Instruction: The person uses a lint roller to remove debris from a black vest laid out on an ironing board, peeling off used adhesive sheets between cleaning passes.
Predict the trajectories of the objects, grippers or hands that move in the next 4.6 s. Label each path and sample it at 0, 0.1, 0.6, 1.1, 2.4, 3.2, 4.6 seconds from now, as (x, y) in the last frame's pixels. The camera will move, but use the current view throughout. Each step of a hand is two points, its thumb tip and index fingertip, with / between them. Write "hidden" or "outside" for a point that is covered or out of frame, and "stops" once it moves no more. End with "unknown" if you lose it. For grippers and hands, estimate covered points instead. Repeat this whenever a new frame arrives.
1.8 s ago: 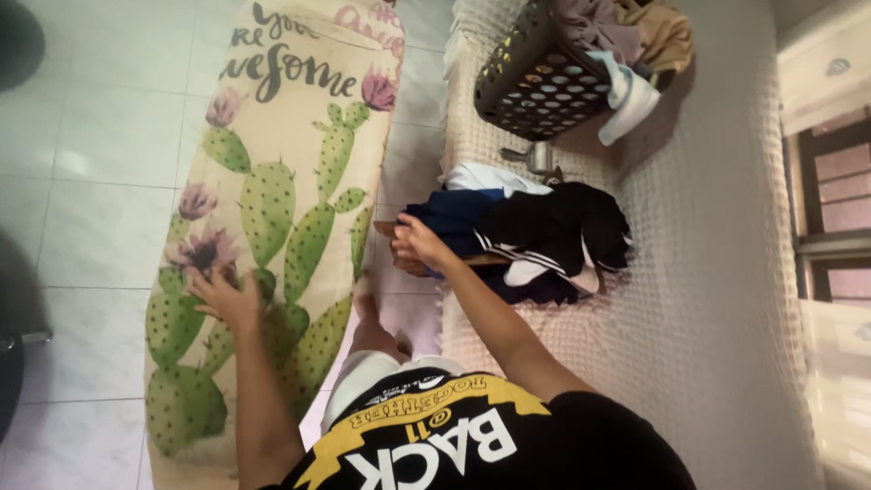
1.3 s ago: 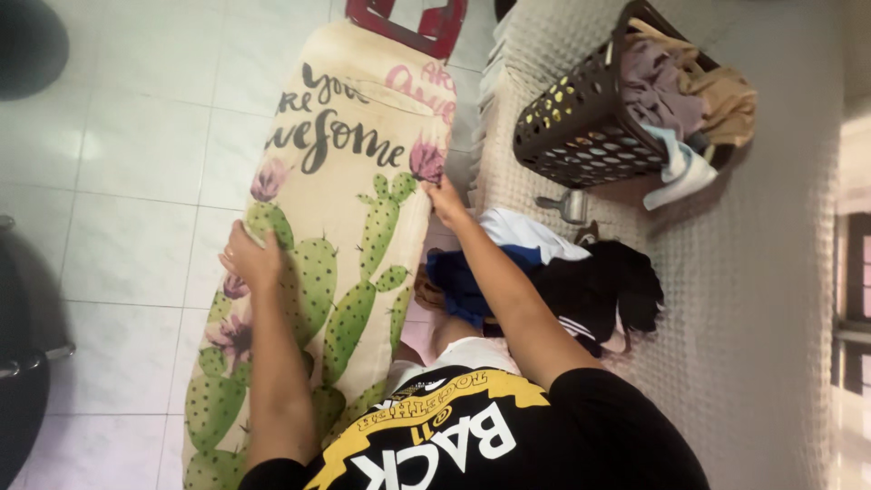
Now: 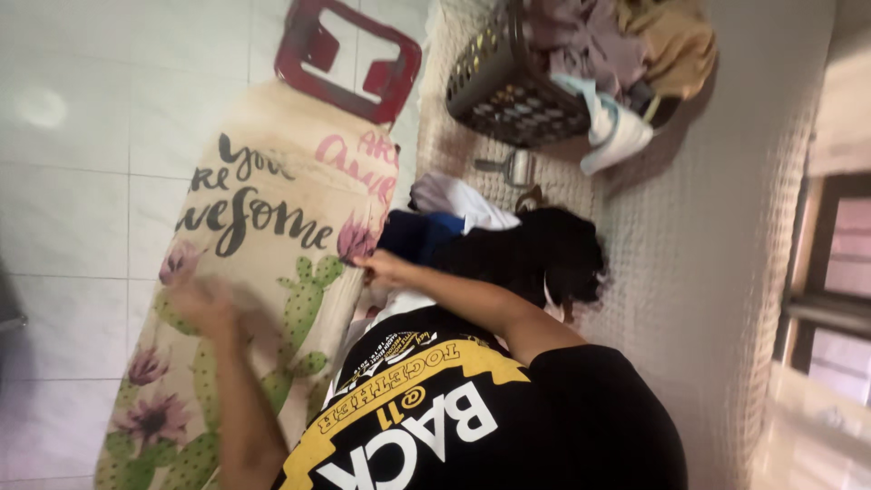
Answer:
cactus-print ironing board: (238, 347) (234, 374) (166, 423) stops
black varsity jacket with white sleeves: (517, 256) (517, 256) (530, 255) (522, 269) (330, 278) (304, 347) (338, 316)
left hand: (220, 277)/(191, 272) (282, 278)/(264, 264) (402, 314)/(401, 304) (403, 327)/(405, 317) (167, 382)/(191, 352) (227, 453)/(208, 407) (312, 385)/(282, 389)
right hand: (351, 255)/(344, 258) (362, 262)/(361, 257) (495, 271)/(507, 240) (493, 270)/(494, 268) (431, 185)/(413, 194) (276, 363)/(257, 347) (265, 397)/(254, 393)

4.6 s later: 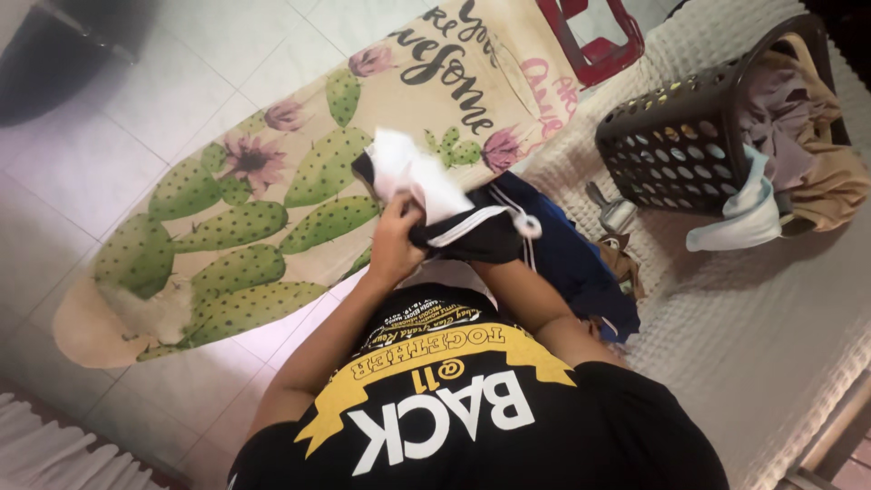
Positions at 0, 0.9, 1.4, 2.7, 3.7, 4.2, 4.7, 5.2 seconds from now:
black varsity jacket with white sleeves: (449, 215) (426, 209) (395, 211) (380, 243) (354, 227) (353, 250) (341, 239) (351, 239)
left hand: (438, 235)/(422, 217) (454, 280)/(458, 250) (354, 197)/(350, 173) (347, 292)/(346, 278) (294, 258)/(292, 255) (345, 255)/(303, 186) (312, 240)/(314, 219) (336, 258)/(332, 236)
right hand: (399, 215)/(388, 207) (374, 182)/(355, 168) (390, 225)/(383, 217) (371, 208)/(352, 196) (403, 144)/(406, 124) (367, 209)/(358, 200) (369, 222)/(362, 217) (370, 212)/(360, 208)

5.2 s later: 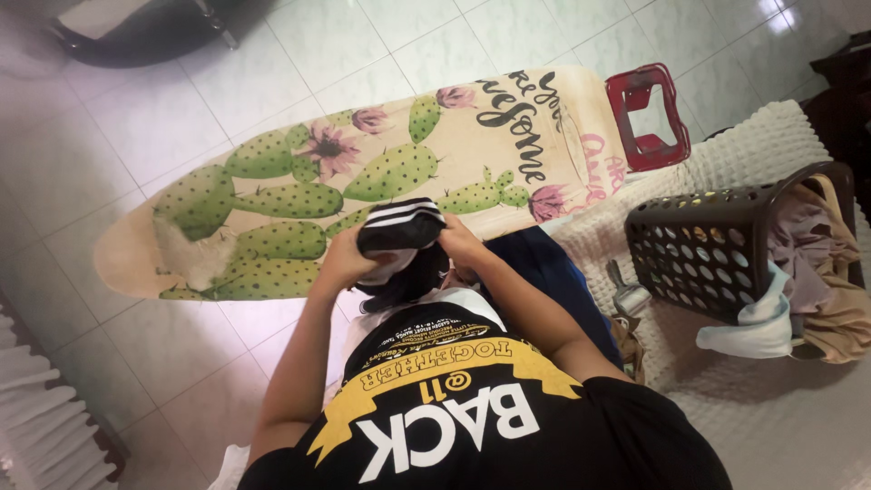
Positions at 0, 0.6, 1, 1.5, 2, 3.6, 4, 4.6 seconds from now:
black varsity jacket with white sleeves: (401, 249) (411, 245) (416, 247) (417, 244) (412, 247) (419, 244) (423, 225) (421, 228)
left hand: (387, 263)/(388, 241) (390, 259)/(388, 238) (395, 254)/(403, 236) (404, 254)/(413, 230) (386, 246)/(385, 217) (394, 213)/(424, 215) (325, 210)/(354, 204) (366, 193)/(401, 193)
right hand: (423, 229)/(413, 224) (435, 222)/(426, 223) (430, 222)/(423, 219) (434, 231)/(425, 219) (424, 253)/(428, 237) (454, 202)/(444, 202) (587, 150)/(583, 144) (441, 232)/(457, 181)

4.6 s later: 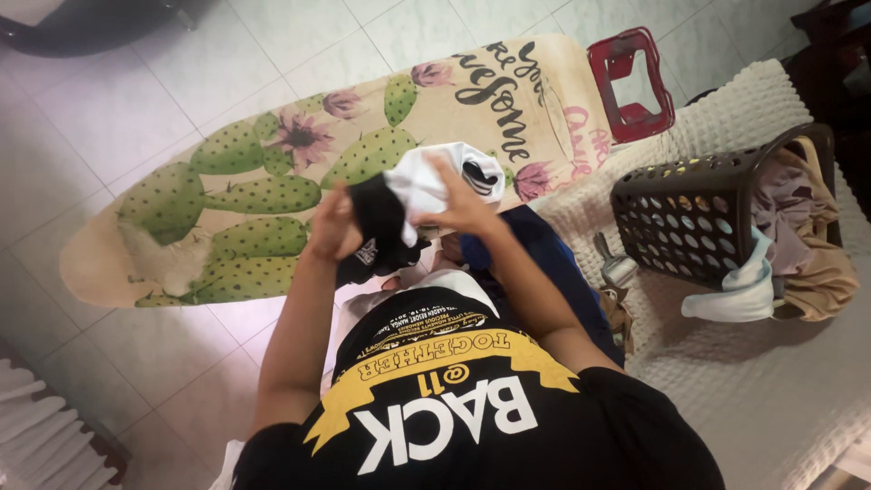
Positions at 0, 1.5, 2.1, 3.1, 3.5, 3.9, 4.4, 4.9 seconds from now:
black varsity jacket with white sleeves: (401, 211) (435, 239) (414, 241) (292, 298) (291, 294) (252, 264) (258, 304) (247, 291)
left hand: (340, 177)/(378, 176) (391, 243)/(398, 253) (404, 286)/(411, 267) (196, 376)/(245, 312) (243, 317)/(264, 315) (283, 282)/(277, 254) (141, 302)/(168, 263) (41, 315)/(47, 271)
right hand: (423, 213)/(436, 159) (483, 194)/(470, 196) (453, 213)/(434, 198) (365, 252)/(336, 231) (361, 246)/(349, 247) (255, 276)/(201, 265) (347, 259)/(343, 259) (429, 209)/(418, 206)

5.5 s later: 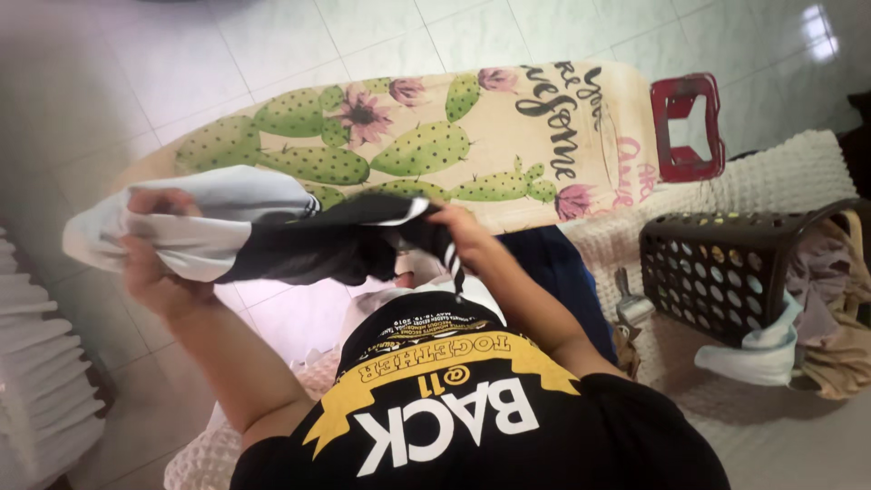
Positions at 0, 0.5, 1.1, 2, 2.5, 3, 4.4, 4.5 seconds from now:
black varsity jacket with white sleeves: (293, 242) (320, 251) (372, 222) (413, 205) (407, 202) (419, 190) (434, 199) (436, 206)
left hand: (122, 242)/(154, 203) (141, 260)/(163, 225) (235, 232)/(223, 226) (302, 146)/(266, 125) (307, 230)/(286, 218) (268, 206)/(261, 204) (326, 181)/(297, 191) (359, 149)/(339, 161)
right hand: (427, 216)/(413, 197) (511, 186)/(449, 183) (509, 157)/(532, 156) (558, 133)/(566, 129) (511, 198)/(527, 207) (561, 177)/(570, 182) (578, 205)/(595, 199) (581, 220)/(592, 214)

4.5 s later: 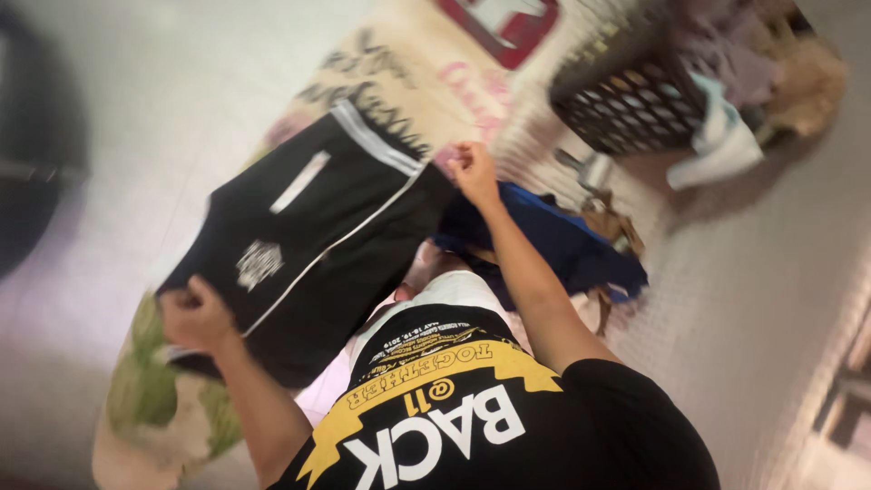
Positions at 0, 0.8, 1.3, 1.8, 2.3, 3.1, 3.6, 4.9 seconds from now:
black varsity jacket with white sleeves: (316, 252) (214, 300) stops
gray-handled lint roller: (588, 169) (588, 169) (544, 169) (520, 156) (361, 194) (220, 268) (208, 286) (227, 278)
left hand: (190, 282)/(183, 305) (487, 188)/(473, 192) (488, 200)/(479, 201) (471, 178)/(463, 162) (317, 194)/(347, 174) (221, 257)/(231, 243) (222, 269)/(238, 259) (241, 254)/(235, 256)
right hand: (451, 162)/(457, 149) (520, 168)/(521, 166) (532, 150)/(529, 161) (503, 196)/(495, 185) (403, 262)/(385, 251) (242, 231)/(234, 225) (236, 267)/(222, 257) (262, 264)/(253, 246)

